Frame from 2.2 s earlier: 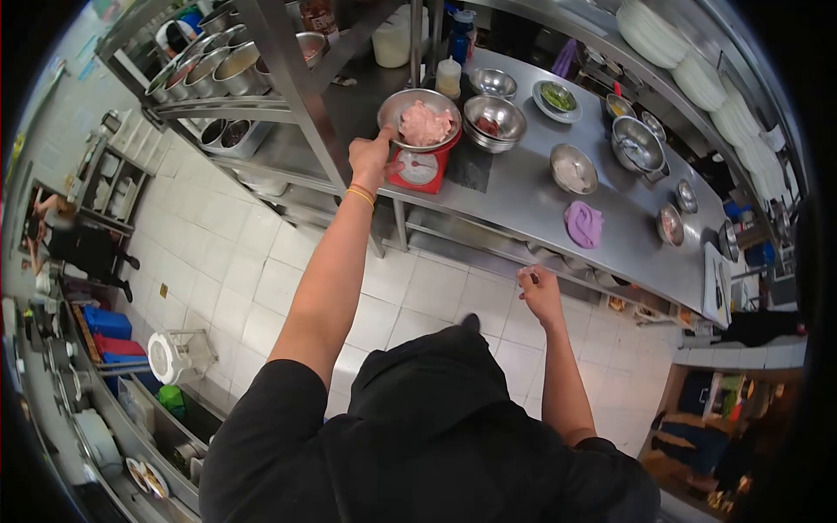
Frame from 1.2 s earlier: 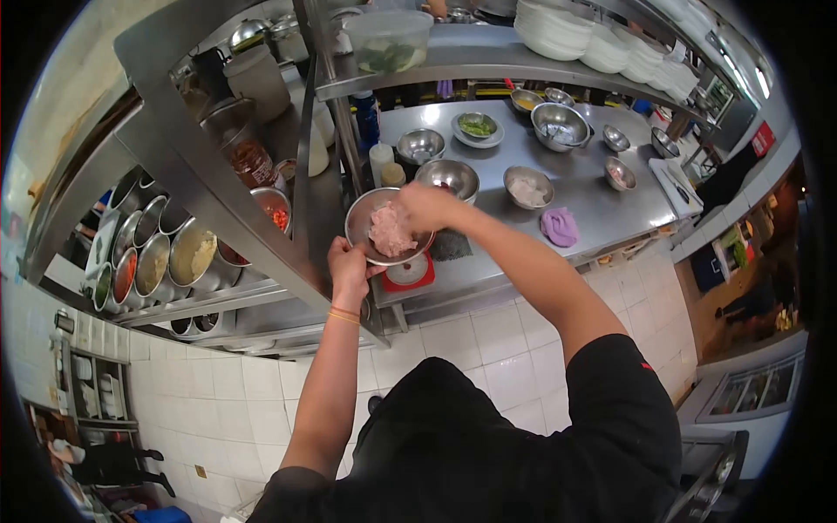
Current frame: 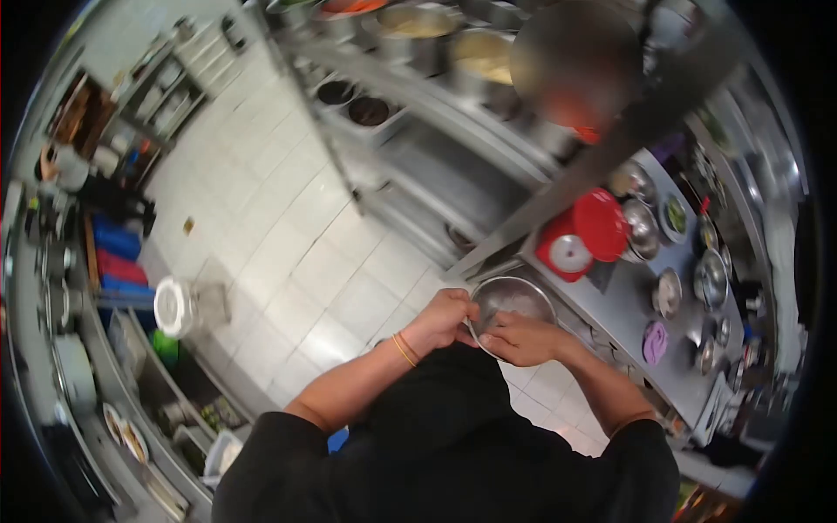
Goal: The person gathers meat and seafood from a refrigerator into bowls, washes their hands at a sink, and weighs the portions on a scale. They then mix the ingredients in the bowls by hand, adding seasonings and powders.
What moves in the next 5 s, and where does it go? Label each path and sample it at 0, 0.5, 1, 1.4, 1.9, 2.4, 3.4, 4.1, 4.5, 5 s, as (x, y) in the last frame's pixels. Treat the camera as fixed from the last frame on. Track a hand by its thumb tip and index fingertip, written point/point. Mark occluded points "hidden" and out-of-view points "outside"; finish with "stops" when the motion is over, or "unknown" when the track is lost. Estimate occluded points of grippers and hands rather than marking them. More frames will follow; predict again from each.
steel bowl for pale chicken: (513, 311) (311, 248) (267, 228) (278, 206) (285, 210) (333, 191) (547, 411) (653, 461) (703, 414) (718, 371)
pale raw chicken pieces: (504, 320) (348, 198) hidden hidden hidden (398, 193) (537, 398) (645, 453) (702, 413) (717, 370)
left hand: (478, 307)/(470, 306) (297, 257)/(292, 261) (254, 240)/(250, 242) (264, 218)/(259, 219) (271, 221)/(266, 223) (320, 198)/(313, 200) (533, 404)/(536, 396) (654, 448)/(656, 445) (702, 404)/(703, 401) (714, 368)/(715, 366)
right hand: (484, 350)/(491, 344) (347, 177)/(345, 187) (368, 163)/(375, 162) (394, 184)/(396, 181) (383, 178)/(386, 175) (390, 167)/(396, 168) (527, 406)/(539, 387) (641, 453)/(650, 444) (701, 415)/(704, 412) (717, 373)/(720, 365)

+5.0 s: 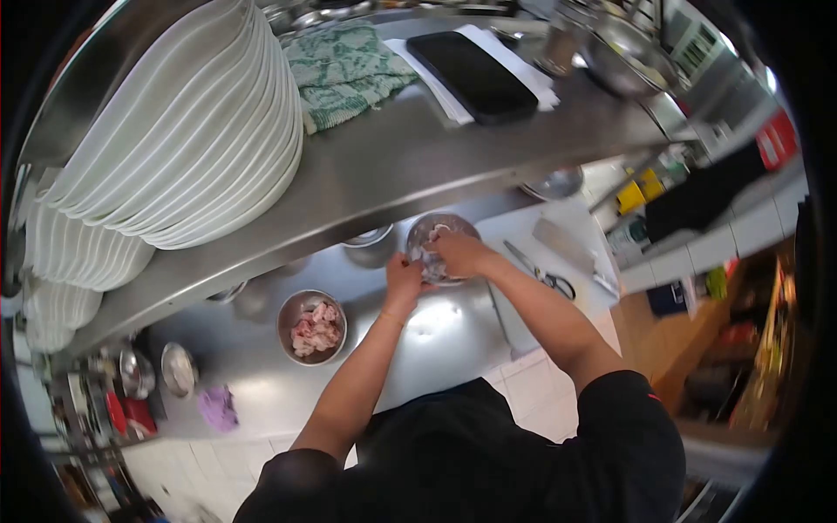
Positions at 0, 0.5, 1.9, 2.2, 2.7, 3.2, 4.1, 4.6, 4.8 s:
steel bowl of pink meat chunks: (313, 327) (313, 327) (174, 434) (120, 426) (112, 415) (113, 414) (113, 413) (157, 476) (150, 468)
left hand: (420, 262)/(413, 260) (395, 298)/(401, 301) (176, 443)/(175, 446) (122, 437)/(122, 440) (108, 422)/(111, 423) (108, 423)/(110, 419) (110, 420)/(110, 419) (160, 478)/(159, 479) (153, 468)/(157, 475)
right hand: (441, 254)/(436, 236) (448, 184)/(446, 178) (187, 439)/(178, 434) (122, 424)/(120, 424) (96, 408)/(93, 400) (106, 410)/(104, 403) (105, 416)/(100, 405) (148, 463)/(147, 461) (138, 439)/(138, 436)

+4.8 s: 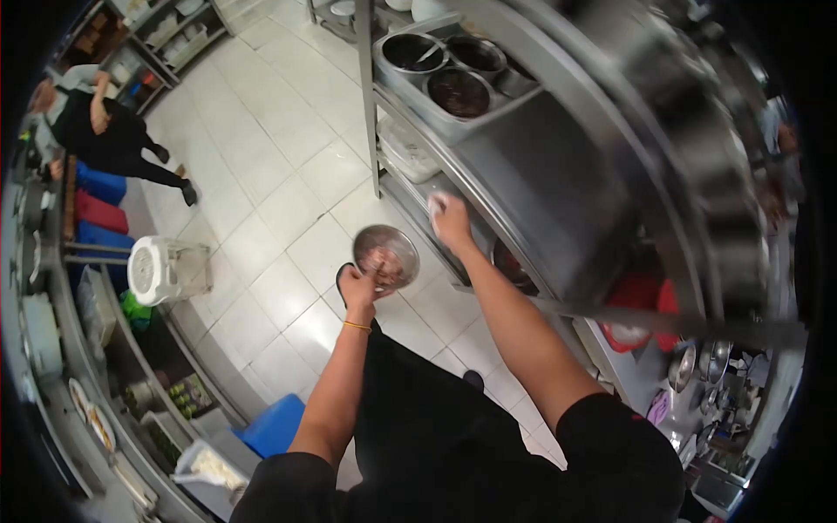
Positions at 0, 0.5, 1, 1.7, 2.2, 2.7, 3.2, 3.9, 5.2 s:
steel bowl of pink meat chunks: (386, 258) (351, 190) (407, 232) (582, 445) (598, 481) (621, 473) (652, 445) hidden (710, 412)
handful of white powder: hidden (430, 169) (413, 225) (599, 463) hidden hidden hidden hidden hidden
left hand: (378, 258)/(363, 269) (328, 187)/(319, 187) (380, 226)/(369, 224) (597, 454)/(598, 447) (617, 490)/(621, 485) (643, 474)/(645, 471) (668, 445)/(670, 442) (689, 421)/(687, 418) (700, 391)/(698, 379)
right hand: (429, 200)/(428, 194) (426, 160)/(430, 156) (419, 228)/(417, 208) (593, 473)/(613, 455) (606, 496)/(617, 490) (637, 481)/(642, 480) (661, 452)/(665, 446) (702, 400)/(703, 395) (673, 461)/(671, 459)

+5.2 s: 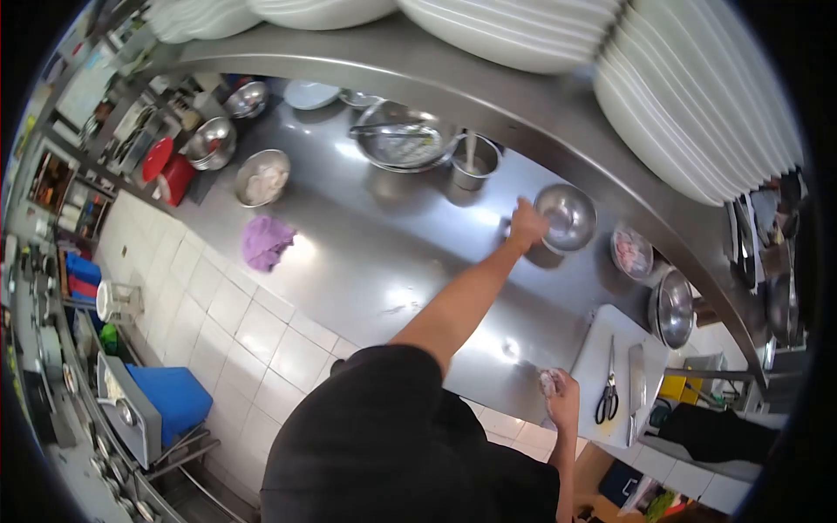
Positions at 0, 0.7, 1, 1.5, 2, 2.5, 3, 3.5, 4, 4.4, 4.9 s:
small empty steel bowl: (564, 217) (437, 258) stops
steel bowl of white squid: (263, 178) (260, 180) (153, 153) (148, 160) stops
steel bowl for red meat: (211, 143) (211, 143) (211, 143) (211, 143) (211, 143) (209, 141) (209, 166) (243, 214) (242, 210) (283, 209) (241, 248)
small steel bowl with meat scraps: (247, 99) (247, 99) (247, 99) (247, 99) (247, 99) (247, 99) (247, 99) (254, 103) (232, 84) (164, 238) (156, 218)
red meat scraps: (216, 147) (216, 147) (216, 147) (216, 147) (216, 147) (216, 148) (224, 168) (258, 219) (260, 219) (298, 219) (256, 259)
left hand: (541, 216)/(521, 202) (236, 187)/(233, 184) (145, 169)/(140, 171) (141, 171)/(139, 174) (127, 176)/(134, 184) (195, 146)/(189, 146) (191, 161)/(188, 157) (236, 91)/(234, 93) (220, 93)/(211, 85) (160, 228)/(164, 226) (161, 225)/(162, 226)
right hand: (545, 374)/(542, 371) (352, 353)/(355, 349) (323, 300)/(327, 302) (174, 177)/(177, 177) (166, 207)/(171, 206) (220, 232)/(227, 233) (242, 175)/(248, 180) (262, 204)/(270, 210) (252, 207)/(259, 213) (282, 212)/(287, 215) (220, 264)/(227, 264)

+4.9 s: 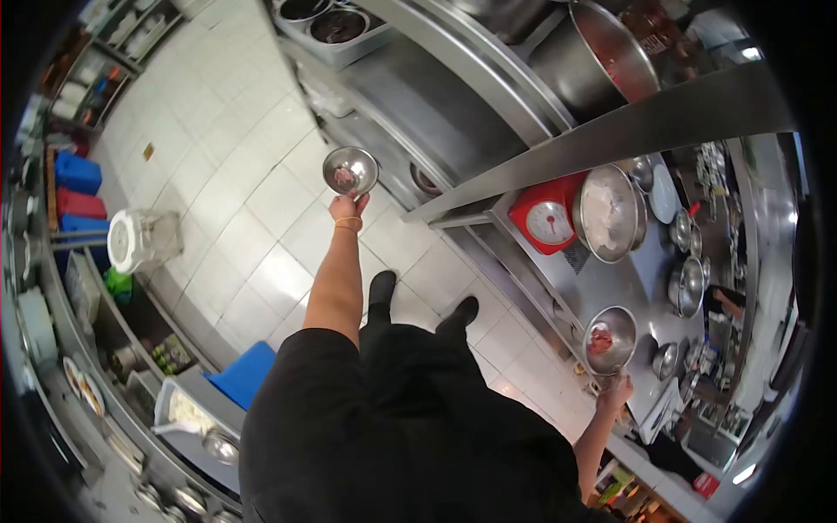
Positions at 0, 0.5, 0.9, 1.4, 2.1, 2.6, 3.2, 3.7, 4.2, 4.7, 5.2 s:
steel bowl of white squid: (609, 213) (609, 213) (609, 213) (609, 213) (609, 213) (609, 213) (609, 213) (614, 218) (628, 238) (630, 238) (635, 279)
steel bowl for red meat: (609, 340) (534, 343) (417, 267) (396, 250) (356, 204) (551, 304) (611, 285) stops
small steel bowl with meat scraps: (351, 171) (386, 144) stops
red meat scraps: (600, 341) (531, 344) (420, 267) (387, 251) hidden hidden hidden hidden hidden hidden hidden
handful of white squid pieces: hidden hidden hidden hidden hidden hidden (580, 206) (681, 252) (612, 299) (609, 296) (606, 292)
left hand: (353, 185)/(349, 185) (386, 169)/(390, 169) (391, 273)/(385, 246) (366, 250)/(376, 226) (349, 212)/(339, 202) (528, 280)/(527, 282) (558, 237)/(554, 237) (577, 210)/(566, 199) (591, 210)/(567, 203) (579, 208)/(568, 199) (579, 239)/(576, 229)
right hand: (619, 366)/(618, 364) (556, 359)/(558, 370) (466, 285)/(473, 286) (392, 255)/(383, 240) (412, 179)/(411, 171) (534, 305)/(534, 299) (582, 198)/(579, 176) (681, 216)/(679, 207) (615, 270)/(615, 266) (596, 201)/(595, 190) (645, 271)/(654, 264)

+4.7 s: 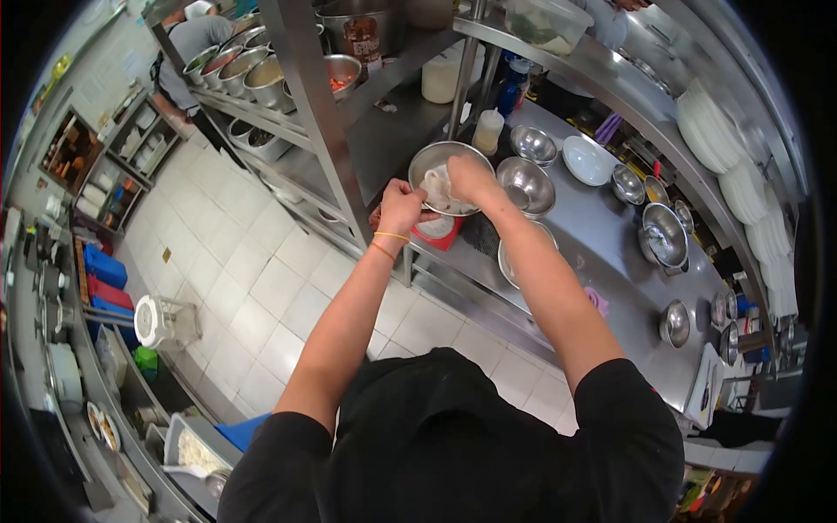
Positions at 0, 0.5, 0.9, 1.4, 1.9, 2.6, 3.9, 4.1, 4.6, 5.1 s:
steel bowl of white squid: (451, 179) (412, 189) (277, 214) (280, 146) (260, 137) (260, 137) (318, 176) (269, 226) (244, 228) (265, 220)
pinch of chopped red chili: hidden hidden hidden hidden (349, 112) hidden (306, 164) (275, 188) (240, 220) (260, 212)
left hand: (425, 187)/(412, 185) (414, 204)/(406, 197) (292, 246)/(288, 245) (290, 187)/(286, 189) (340, 99)/(358, 100) (245, 125)/(247, 128) (299, 168)/(296, 158) (256, 211)/(257, 210) (229, 228)/(225, 227) (247, 220)/(243, 217)
right hand: (456, 180)/(455, 172) (550, 220)/(561, 209) (436, 260)/(438, 253) (309, 187)/(313, 176) (315, 178)/(328, 177) (290, 228)/(298, 223) (262, 157)/(264, 151) (226, 177)/(227, 176) (293, 186)/(300, 181) (279, 203)/(284, 196)

